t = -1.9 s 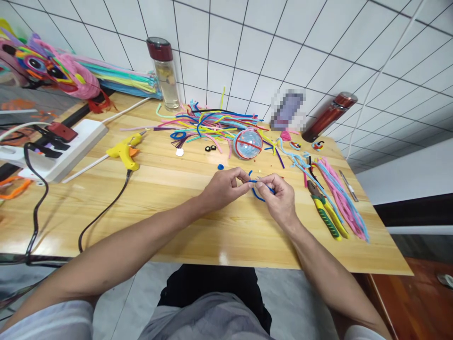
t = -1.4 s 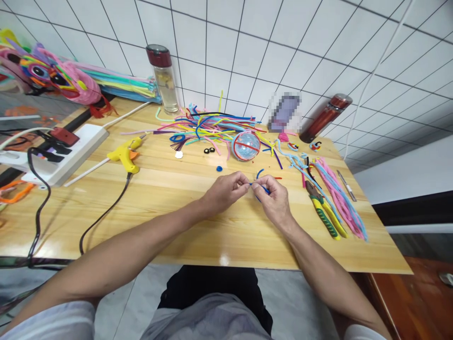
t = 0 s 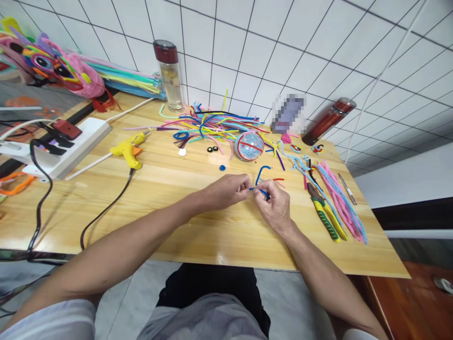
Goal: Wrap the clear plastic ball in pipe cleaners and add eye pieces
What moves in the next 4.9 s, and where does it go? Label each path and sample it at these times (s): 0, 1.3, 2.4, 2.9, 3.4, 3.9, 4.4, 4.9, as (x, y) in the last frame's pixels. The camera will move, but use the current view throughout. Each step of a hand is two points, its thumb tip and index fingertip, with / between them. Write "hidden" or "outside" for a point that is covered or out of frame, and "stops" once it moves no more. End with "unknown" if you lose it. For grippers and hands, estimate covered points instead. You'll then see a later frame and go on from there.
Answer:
blue pipe cleaner: (263, 191) (263, 213) (254, 217) (254, 197) (272, 194) stops
left hand: (245, 192)/(245, 192) (248, 187)/(250, 192) (253, 183)/(247, 186) (255, 187)/(251, 185) (257, 190)/(254, 192) (254, 190)/(253, 192) (251, 188)/(251, 191) (250, 190)/(248, 191)

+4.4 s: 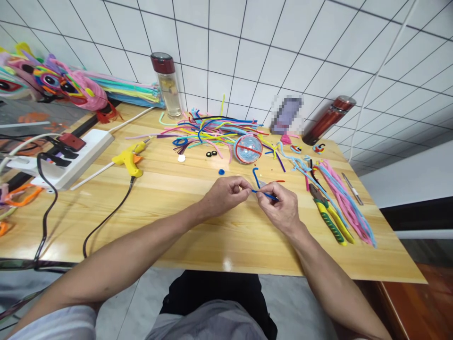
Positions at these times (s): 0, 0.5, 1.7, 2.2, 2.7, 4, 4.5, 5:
blue pipe cleaner: (269, 195) (268, 196) (264, 197) (266, 192) (251, 184) (266, 179) (278, 175) (279, 173)
left hand: (249, 192)/(249, 195) (249, 194)/(247, 194) (242, 191)/(242, 194) (246, 188)/(245, 192) (250, 194)/(245, 195) (239, 178)/(234, 177) (240, 180)/(236, 179) (235, 174)/(231, 172)
right hand: (261, 193)/(259, 197) (260, 193)/(259, 198) (257, 192)/(255, 198) (258, 190)/(256, 193) (258, 190)/(253, 191) (283, 182)/(280, 184) (313, 178)/(308, 176) (325, 180)/(317, 181)

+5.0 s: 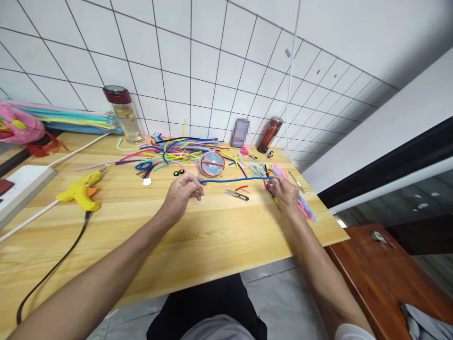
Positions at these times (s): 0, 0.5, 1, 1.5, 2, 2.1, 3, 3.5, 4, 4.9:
blue pipe cleaner: (239, 179) (244, 181) (228, 168) (230, 196) (226, 197) (224, 199) (219, 203) (220, 201) (223, 201) (218, 198)
left hand: (201, 187)/(197, 186) (205, 188)/(201, 189) (217, 199)/(213, 203) (221, 200)/(217, 197) (216, 189)/(217, 197) (216, 189)/(217, 197) (220, 194)/(219, 201) (222, 198)/(221, 204) (217, 192)/(216, 199) (213, 188)/(213, 197)
right hand: (272, 179)/(269, 181) (284, 175)/(280, 183) (259, 193)/(258, 177) (231, 200)/(232, 207) (228, 202)/(234, 220) (226, 204)/(235, 223) (220, 208)/(224, 224) (221, 207)/(226, 223) (226, 211)/(234, 227) (229, 212)/(229, 221)

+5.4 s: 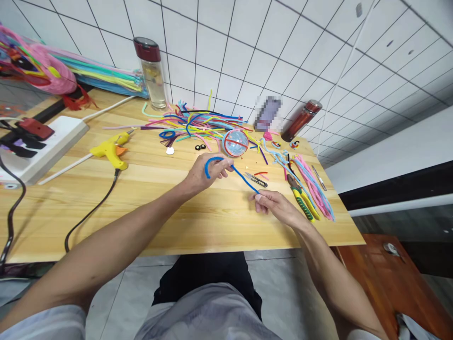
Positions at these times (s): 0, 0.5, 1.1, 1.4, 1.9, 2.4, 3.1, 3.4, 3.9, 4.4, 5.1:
blue pipe cleaner: (238, 173) (237, 175) (237, 173) (236, 171) (230, 168) (227, 167) (232, 171) (239, 174) (252, 180) (251, 177) (256, 185)
left hand: (235, 162)/(231, 171) (235, 168)/(233, 176) (237, 168)/(235, 175) (236, 166)/(235, 173) (241, 169)/(240, 176) (241, 167)/(241, 174) (244, 173)/(244, 178) (245, 178)/(245, 176) (248, 184)/(242, 189) (248, 182)/(245, 188) (250, 188)/(246, 194)
right hand: (253, 195)/(250, 204) (252, 199)/(256, 209) (254, 195)/(257, 206) (256, 196)/(256, 204) (257, 190)/(256, 199) (256, 186)/(245, 191) (255, 188)/(246, 194) (257, 182)/(251, 187) (260, 185)/(254, 182) (256, 177)/(254, 177) (259, 185)/(256, 183)

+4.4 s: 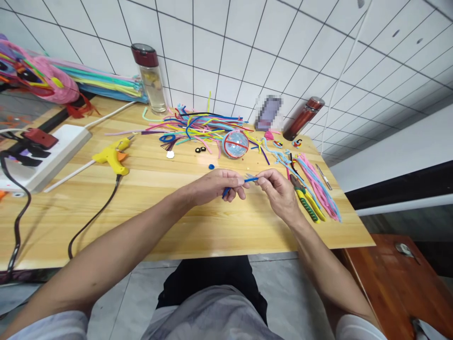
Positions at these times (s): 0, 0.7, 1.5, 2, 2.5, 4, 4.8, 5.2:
blue pipe cleaner: (251, 179) (256, 187) (260, 183) (263, 180) (273, 202) (263, 171) stops
left hand: (248, 184)/(246, 191) (250, 191)/(246, 197) (249, 197)/(245, 198) (248, 192)/(245, 195) (246, 178)/(243, 172) (242, 167)/(239, 175) (239, 172)/(239, 174) (242, 175)/(241, 178)
right hand: (257, 179)/(255, 179) (260, 187)/(256, 185) (266, 180)/(263, 180) (256, 182)/(255, 182) (257, 175)/(254, 182) (252, 166)/(248, 168) (249, 169)/(247, 173) (249, 172)/(249, 174)

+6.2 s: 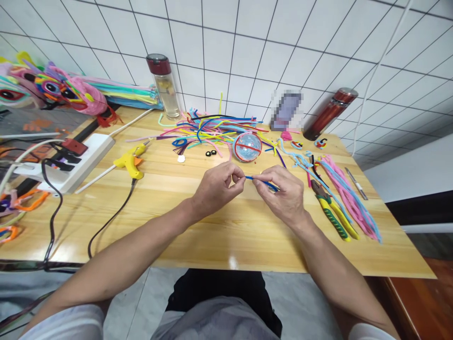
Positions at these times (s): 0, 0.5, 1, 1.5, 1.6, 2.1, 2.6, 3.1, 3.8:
blue pipe cleaner: (270, 185) (270, 185) (268, 186) (259, 186) (261, 188) (267, 185) (262, 179) (252, 174) (260, 181)
left hand: (241, 178)/(240, 181) (240, 177)/(241, 180) (239, 177)/(240, 179) (236, 177)/(237, 180) (236, 177)/(237, 180) (241, 179)/(243, 181) (251, 181)/(240, 185) (247, 172)/(236, 182) (247, 184)/(239, 185)

